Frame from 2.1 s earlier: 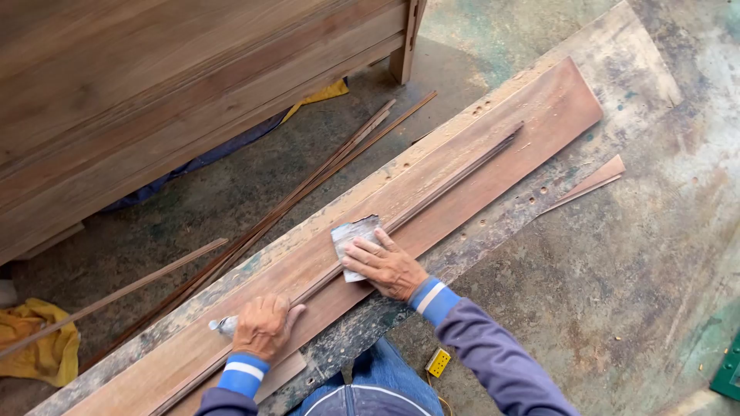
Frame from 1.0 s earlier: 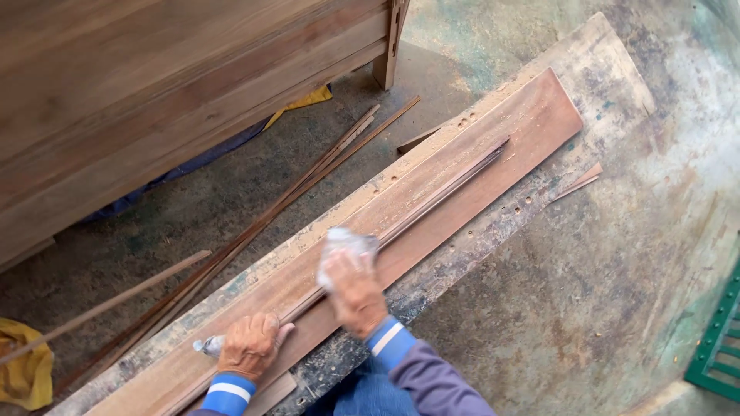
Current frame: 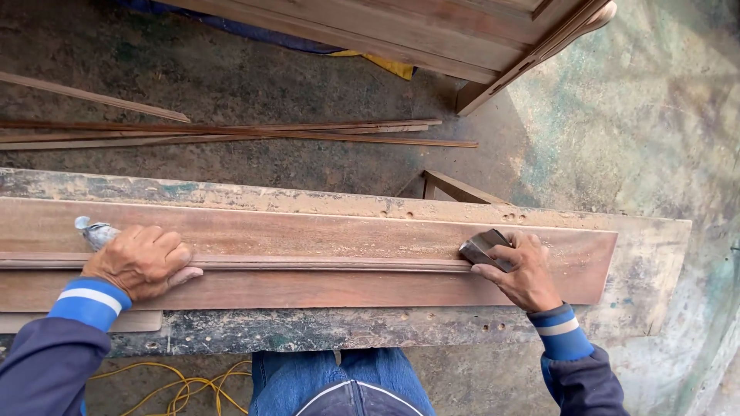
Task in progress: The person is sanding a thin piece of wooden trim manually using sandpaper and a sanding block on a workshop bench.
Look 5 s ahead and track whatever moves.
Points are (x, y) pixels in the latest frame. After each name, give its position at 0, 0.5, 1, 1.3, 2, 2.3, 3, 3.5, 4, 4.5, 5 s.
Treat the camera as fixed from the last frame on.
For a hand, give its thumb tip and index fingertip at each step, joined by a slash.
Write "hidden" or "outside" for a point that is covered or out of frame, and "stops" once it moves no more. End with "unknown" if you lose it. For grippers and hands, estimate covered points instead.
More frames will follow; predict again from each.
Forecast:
folded sandpaper: (486, 248) (431, 264) (424, 276) (379, 276) (345, 276) (259, 281) (298, 281) (223, 274) (219, 266) (272, 263) (377, 261)
long thin wooden trim: (225, 262) (224, 264) (221, 261) (217, 262) (215, 260) (218, 261) (219, 257) (202, 253) (205, 244) (217, 245) (221, 252)
right hand: (477, 272)/(488, 259) (443, 274)/(429, 256) (441, 283)/(420, 260) (398, 269)/(377, 257) (370, 276)/(345, 257) (274, 283)/(259, 260) (318, 283)/(302, 261) (241, 286)/(224, 257) (233, 273)/(218, 246) (281, 266)/(272, 244) (383, 261)/(382, 242)

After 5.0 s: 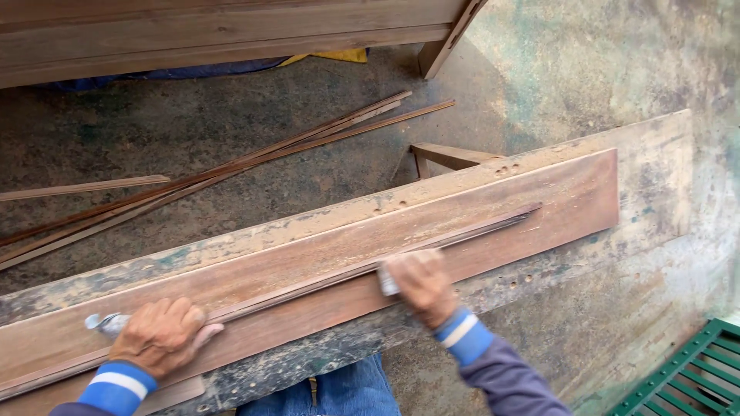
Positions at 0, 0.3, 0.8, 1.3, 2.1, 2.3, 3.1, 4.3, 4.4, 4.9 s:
folded sandpaper: (388, 278) (449, 254) (461, 248) (465, 250) (367, 272) (431, 260) (410, 274) (312, 308) (246, 331) (457, 273)
small whitish glue bottle: (112, 325) (103, 330) (103, 325) (104, 326) (104, 332) (104, 331) (99, 331) (102, 322) (103, 322) (88, 318)
left hand: (219, 330)/(196, 317) (211, 335)/(187, 321) (205, 332)/(178, 321) (208, 335)/(181, 323) (214, 337)/(187, 325) (213, 334)/(187, 321) (212, 333)/(186, 323) (211, 332)/(186, 319) (212, 331)/(187, 319) (201, 328)/(186, 301)
right hand: (394, 276)/(388, 259) (452, 253)/(449, 236) (456, 252)/(452, 235) (469, 248)/(463, 233) (372, 273)/(364, 258) (434, 260)/(426, 244) (416, 281)/(403, 261) (325, 304)/(309, 290) (259, 326)/(241, 312) (449, 269)/(452, 257)

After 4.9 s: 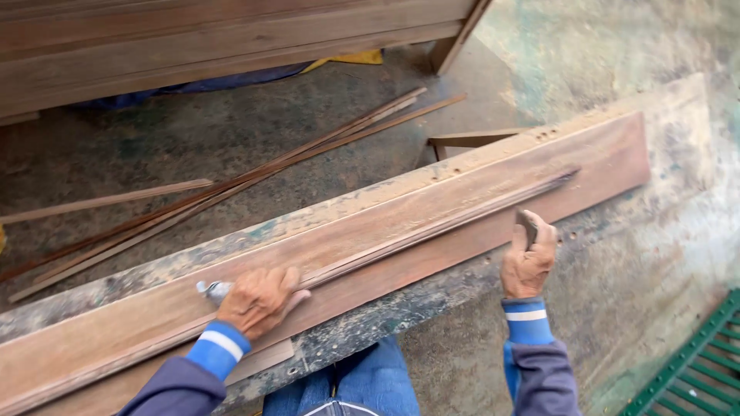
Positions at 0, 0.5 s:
folded sandpaper: (526, 228) (497, 232)
right hand: (518, 224)/(520, 214) (503, 221)/(502, 229)

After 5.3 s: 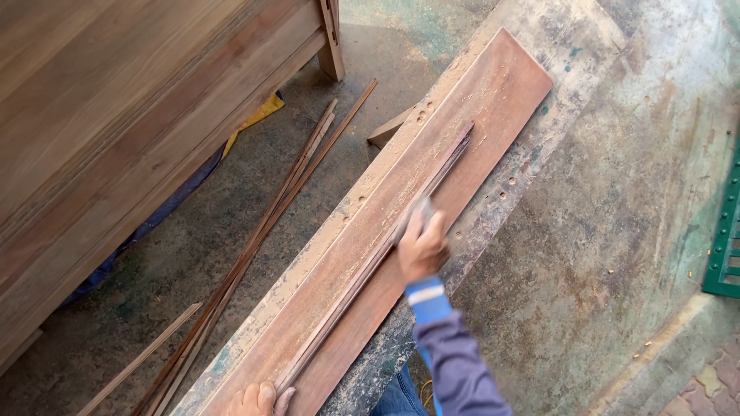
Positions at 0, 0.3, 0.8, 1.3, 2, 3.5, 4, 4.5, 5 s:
folded sandpaper: (419, 215) (386, 246) (384, 249) (380, 256) (277, 383) (316, 365) (354, 318) (377, 282) (401, 233)
long thin wooden trim: (306, 352) (304, 361) (299, 370) (292, 373) (276, 387) (292, 382) (297, 377) stops
left hand: (292, 393)/(270, 389) (290, 398)/(271, 391) (286, 406)/(266, 401) (280, 411)/(259, 409) (278, 404)/(258, 405) (290, 406)/(270, 406) stops
right hand: (413, 211)/(416, 222) (390, 237)/(396, 248) (383, 243)/(391, 254) (372, 258)/(381, 272) (291, 349)/(305, 362) (331, 352)/(306, 350) (365, 306)/(345, 303) (382, 279)/(366, 272) (396, 248)/(385, 240)

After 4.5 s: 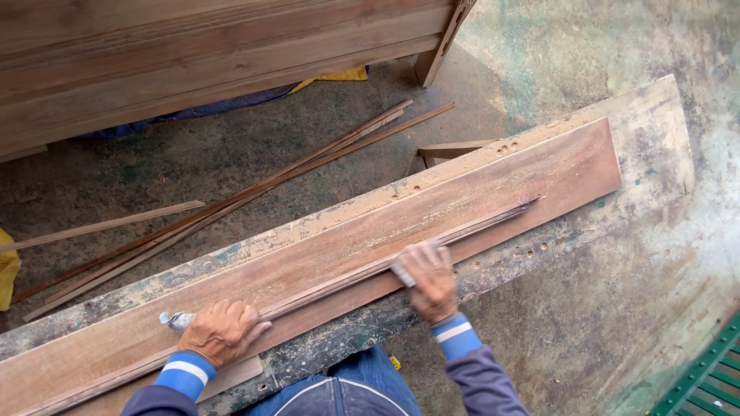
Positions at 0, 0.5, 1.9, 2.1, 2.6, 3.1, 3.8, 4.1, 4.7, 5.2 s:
folded sandpaper: (405, 270) (453, 243) (419, 260) (314, 315) (289, 323) (289, 323) (412, 267) (382, 280) (384, 253) (360, 277)
long thin wooden trim: (284, 306) (283, 306) (283, 305) (279, 311) (270, 315) (268, 311) (283, 307) (284, 304) (271, 307) (185, 355)
small whitish glue bottle: (178, 321) (177, 321) (178, 320) (177, 324) (176, 324) (172, 323) (179, 321) (178, 320) (169, 322) (16, 412)
left hand: (267, 326)/(252, 315) (266, 325)/(249, 314) (266, 325)/(247, 317) (266, 329)/(248, 318) (266, 331)/(247, 322) (257, 330)/(240, 319) (265, 326)/(247, 316) (266, 325)/(246, 316) (255, 331)/(237, 319) (129, 396)/(108, 385)
right hand: (408, 271)/(402, 256) (438, 252)/(436, 240) (409, 272)/(402, 255) (337, 312)/(316, 299) (313, 321)/(292, 306) (312, 318)/(290, 305) (387, 273)/(388, 257) (386, 279)/(378, 269) (372, 261)/(370, 246) (338, 286)/(340, 268)

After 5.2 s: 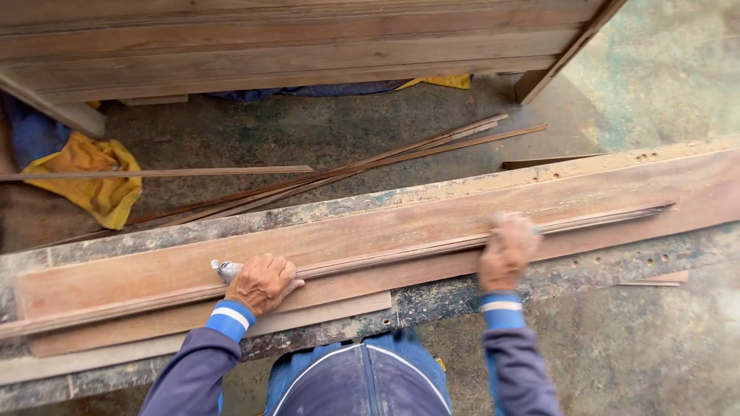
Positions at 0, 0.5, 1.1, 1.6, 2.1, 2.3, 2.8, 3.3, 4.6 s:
folded sandpaper: (509, 228) (461, 223) (434, 238) (494, 240) (468, 251) (441, 253) (516, 253) (465, 247) (456, 248)
right hand: (486, 232)/(489, 218) (434, 229)/(445, 212) (431, 246)/(439, 226) (503, 247)/(500, 228) (472, 256)/(463, 241) (453, 256)/(437, 245) (504, 256)/(506, 244) (467, 248)/(460, 236) (465, 250)/(454, 239)

